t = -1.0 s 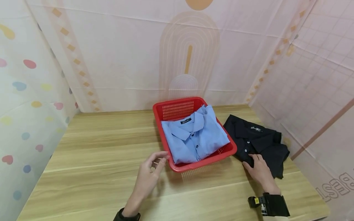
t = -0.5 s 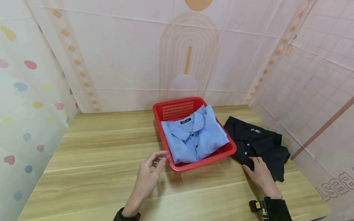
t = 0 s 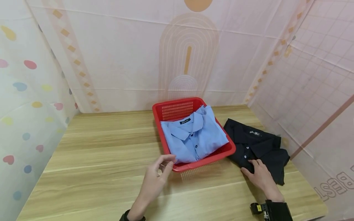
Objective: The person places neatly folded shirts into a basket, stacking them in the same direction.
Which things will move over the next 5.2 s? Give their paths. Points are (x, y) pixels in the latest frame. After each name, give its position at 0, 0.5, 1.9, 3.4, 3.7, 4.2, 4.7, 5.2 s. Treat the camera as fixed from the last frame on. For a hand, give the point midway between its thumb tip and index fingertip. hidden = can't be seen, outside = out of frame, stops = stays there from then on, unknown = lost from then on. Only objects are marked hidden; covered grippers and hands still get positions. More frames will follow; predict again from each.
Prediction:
folded black shirt: (254, 149) (255, 151) (256, 155) stops
left hand: (167, 158) (174, 163) (194, 179) (215, 169) (216, 164) (220, 158) (222, 157) (222, 153)
right hand: (236, 164) (236, 164) (245, 170) (273, 157) (275, 159) (277, 160) (271, 164) (271, 165)

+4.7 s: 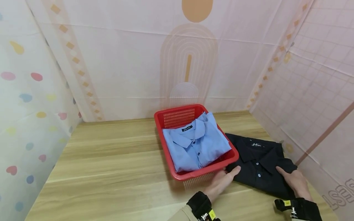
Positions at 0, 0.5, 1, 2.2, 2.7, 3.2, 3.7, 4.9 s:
folded black shirt: (258, 163) (259, 164) (259, 164) (260, 166) (260, 166) (259, 166) (261, 167) (268, 168)
right hand: (276, 170) (276, 172) (276, 171) (277, 170) (278, 170) (283, 170) (284, 167) (294, 164)

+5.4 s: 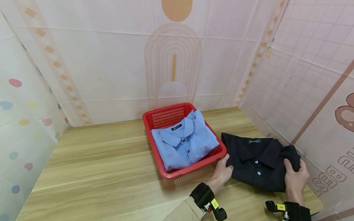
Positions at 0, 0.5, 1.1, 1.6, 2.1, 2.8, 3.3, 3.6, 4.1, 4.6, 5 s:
folded black shirt: (258, 161) (260, 160) (261, 158) (262, 157) (263, 156) (264, 155) (265, 154) (264, 152) (263, 152) (262, 151) (260, 149)
left hand: (223, 158) (225, 156) (226, 154) (227, 152) (227, 152) (227, 151) (227, 149) (226, 149) (225, 149) (224, 149) (221, 147)
right hand: (282, 155) (284, 154) (286, 152) (287, 150) (287, 150) (289, 148) (290, 147) (290, 147) (289, 146) (288, 146) (286, 143)

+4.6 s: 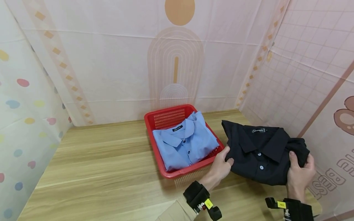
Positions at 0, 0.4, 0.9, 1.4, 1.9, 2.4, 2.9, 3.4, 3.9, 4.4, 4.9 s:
folded black shirt: (261, 153) (259, 151) (257, 150) (254, 150) (252, 149) (250, 148) (248, 147) (245, 147) (243, 146) (240, 144) (237, 143)
right hand: (287, 148) (285, 145) (282, 144) (278, 142) (276, 142) (273, 141) (270, 140) (268, 139) (266, 139) (262, 137) (259, 136)

